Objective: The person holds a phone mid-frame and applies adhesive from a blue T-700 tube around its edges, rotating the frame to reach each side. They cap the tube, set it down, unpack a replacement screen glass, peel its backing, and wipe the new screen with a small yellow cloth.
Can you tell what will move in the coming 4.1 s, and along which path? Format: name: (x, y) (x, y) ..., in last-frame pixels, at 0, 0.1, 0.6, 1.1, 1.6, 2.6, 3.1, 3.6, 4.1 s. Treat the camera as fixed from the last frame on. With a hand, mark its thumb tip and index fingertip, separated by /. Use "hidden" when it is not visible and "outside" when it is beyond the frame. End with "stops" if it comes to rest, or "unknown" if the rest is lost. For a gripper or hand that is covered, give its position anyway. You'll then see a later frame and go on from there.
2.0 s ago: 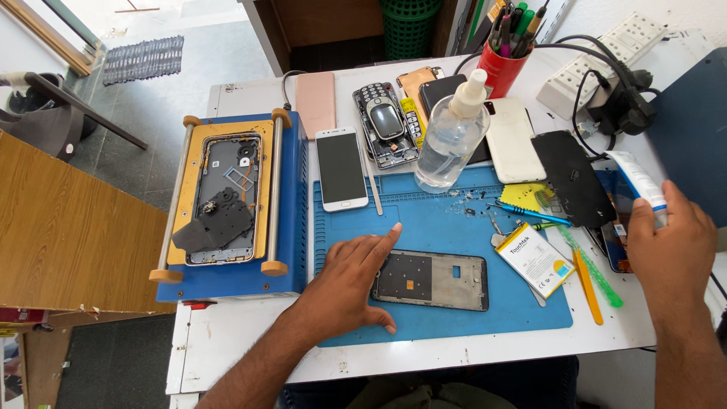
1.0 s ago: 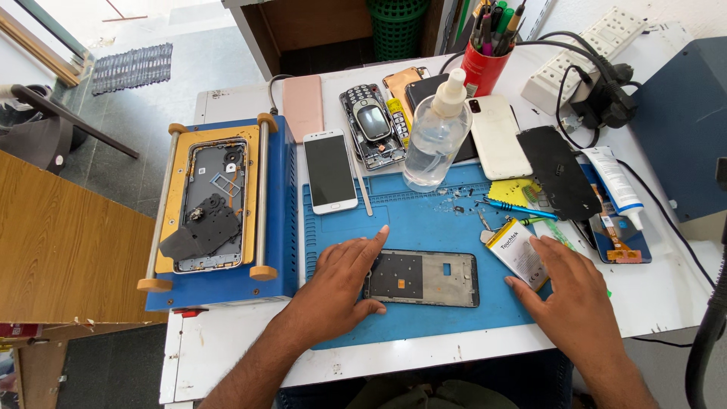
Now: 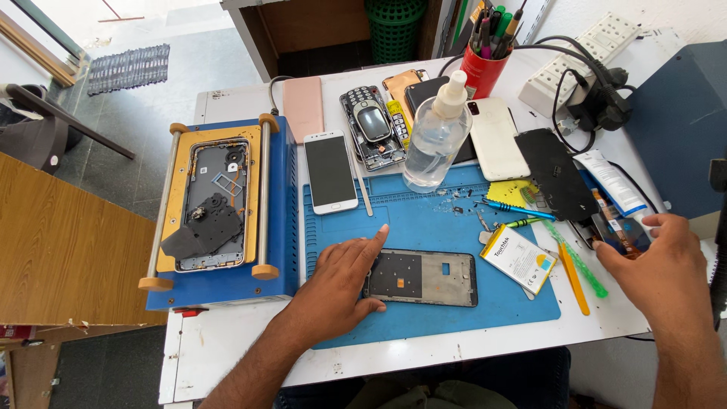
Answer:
phone mid-frame: (419, 278) (420, 278) (417, 266) (404, 233) stops
replacement screen with orange flex cable: (613, 218) (614, 218) (616, 215) (628, 218) (678, 257) (437, 318) (463, 369) (398, 298) (392, 297)
clear film with blue print: hidden hidden hidden hidden hidden (434, 315) (459, 369) (396, 297) (390, 297)
left hand: (385, 312)/(384, 231) (385, 312)/(384, 231) (384, 299)/(375, 219) (370, 266)/(362, 199) (381, 287)/(377, 225) (404, 306)/(410, 286) (416, 358)/(423, 324) (370, 308)/(369, 290) (361, 316)/(363, 299)
right hand: (602, 250)/(660, 228) (595, 249)/(656, 233) (591, 247)/(659, 222) (609, 236)/(689, 198) (630, 309)/(693, 254) (502, 314)/(438, 312) (532, 390)/(494, 341) (452, 299)/(448, 261) (416, 343)/(394, 278)

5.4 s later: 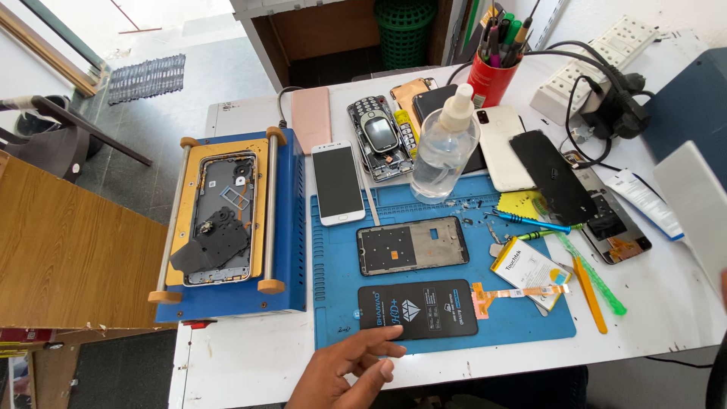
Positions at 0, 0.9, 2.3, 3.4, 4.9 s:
white protective sleeve: (699, 216) (567, 272) (630, 192) stops
black PH Glass screen protector: hidden hidden (521, 329) (433, 317) (417, 312)
left hand: (388, 361)/(393, 331) (516, 232)/(522, 222) (516, 400)/(507, 321) (357, 356)/(348, 307) (364, 352)/(353, 291)
right hand: (663, 271)/(672, 254) (588, 329)/(580, 311) outside/(513, 371) (467, 356)/(458, 283) (499, 345)/(501, 257)

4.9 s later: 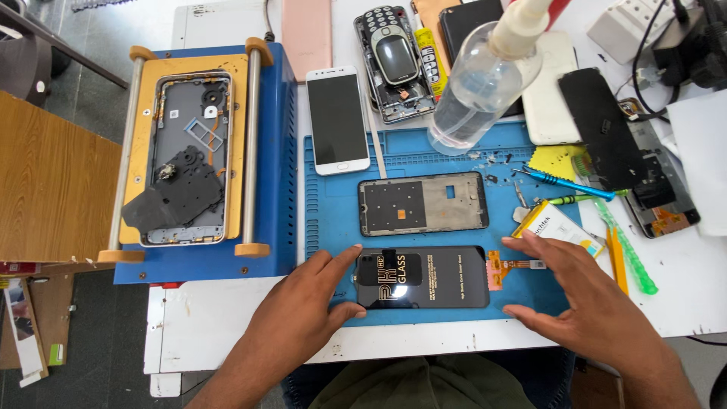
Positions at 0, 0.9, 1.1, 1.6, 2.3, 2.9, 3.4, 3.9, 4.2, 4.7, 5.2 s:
black PH Glass screen protector: (423, 277) (425, 281) (425, 280) (423, 277) (423, 277) (423, 276) (419, 274) (420, 273) (413, 273) (411, 277) (554, 223)
left hand: (361, 317)/(352, 250) (362, 319)/(350, 250) (358, 322)/(348, 248) (351, 301)/(351, 242) (360, 310)/(351, 247) (355, 313)/(348, 244) (341, 358)/(343, 343) (372, 288)/(339, 253) (380, 294)/(339, 250) (376, 292)/(344, 256) (393, 403)/(404, 376)
right hand: (509, 316)/(526, 224) (482, 319)/(492, 234) (492, 317)/(498, 230) (504, 300)/(500, 224) (509, 298)/(500, 224) (487, 296)/(479, 236) (450, 306)/(444, 242) (451, 304)/(443, 237) (442, 306)/(434, 241) (439, 307)/(426, 244) (547, 278)/(596, 213)

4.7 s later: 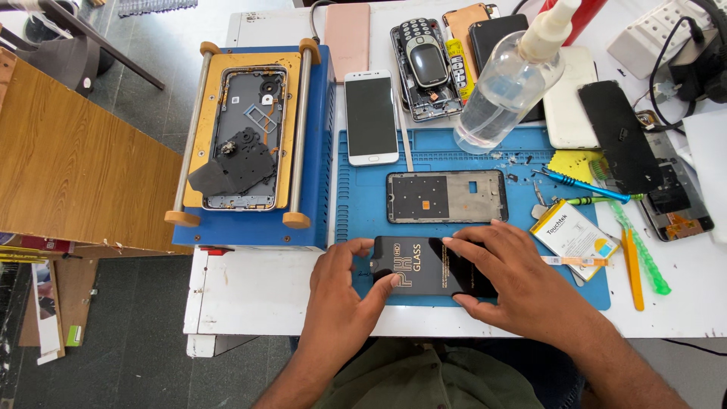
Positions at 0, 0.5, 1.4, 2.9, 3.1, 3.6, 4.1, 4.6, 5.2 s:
replacement screen with orange flex cable: (434, 268) (434, 268) (434, 268) (451, 263) (448, 262) (442, 263) (440, 267) stops
black PH Glass screen protector: (435, 267) (574, 225) (578, 215) stops
clear film with blue print: hidden (440, 268) (440, 268) (448, 261) (445, 260) (437, 261) (452, 261) (624, 301) outside
left hand: (398, 283)/(369, 248) (410, 390)/(421, 366) (378, 281)/(370, 262) (387, 266)/(381, 270) (401, 289)/(384, 240) (389, 304)/(368, 210) (387, 300)/(373, 210) (384, 302)/(369, 213) (373, 318)/(355, 241)
right hand: (459, 302)/(450, 239) (566, 282)/(616, 220) (520, 289)/(540, 247) (394, 279)/(398, 270) (402, 272)/(409, 277) (410, 269)/(417, 277) (468, 261)/(470, 266) (656, 316)/(658, 320) (655, 399)/(663, 398)

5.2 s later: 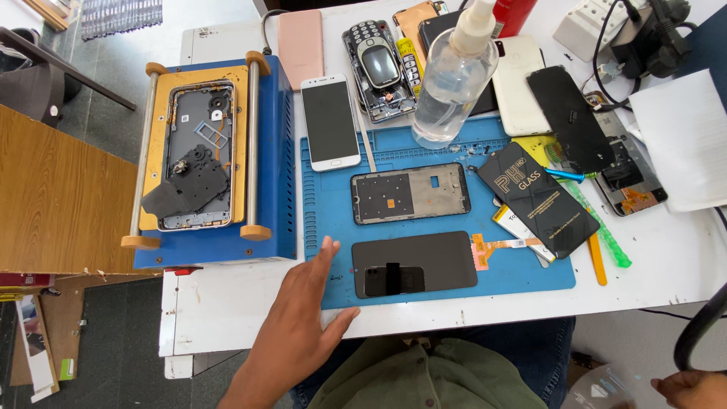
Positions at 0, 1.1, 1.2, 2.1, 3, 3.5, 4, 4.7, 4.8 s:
black PH Glass screen protector: (537, 201) (543, 201) (554, 202) (507, 282) (516, 280) (554, 352) (500, 404) (499, 253) (498, 253)
left hand: (352, 319)/(325, 245) (393, 405)/(403, 376) (393, 403)/(404, 376) (391, 405)/(401, 377) (388, 408)/(400, 379) (428, 408)/(440, 391) (446, 399)/(444, 396) (366, 334)/(343, 269) (373, 327)/(343, 248)
right hand: (639, 367)/(647, 365) (542, 232)/(577, 178) (558, 229)/(586, 189) (509, 308)/(528, 284) (519, 306)/(540, 281) (565, 378)/(576, 356) outside/(535, 390) (502, 282)/(520, 257) (501, 282)/(520, 257)

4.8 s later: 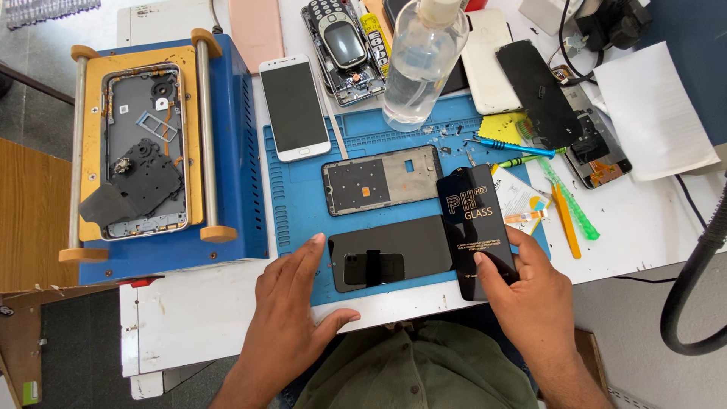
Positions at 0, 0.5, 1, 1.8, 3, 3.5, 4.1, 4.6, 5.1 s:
black PH Glass screen protector: (477, 232) (503, 240) (475, 249) (578, 193) (649, 208) (588, 193) (577, 214) stops
small yellow cloth: (501, 130) (501, 130) (501, 130) (501, 130) (501, 130) (501, 130) (497, 129) (491, 127) (515, 114)
left hand: (356, 317)/(320, 239) (377, 296)/(338, 212) (354, 305)/(329, 216) (359, 306)/(320, 227) (355, 309)/(309, 228) (353, 306)/(309, 229) (352, 300)/(309, 226) stops
right hand: (480, 260)/(497, 234) (505, 270)/(526, 241) (478, 275)/(497, 251) (589, 219)/(606, 191) (653, 230)/(685, 205) (596, 209)/(624, 194) (511, 131)/(513, 126) (500, 133)/(504, 126) (524, 101)/(524, 92)

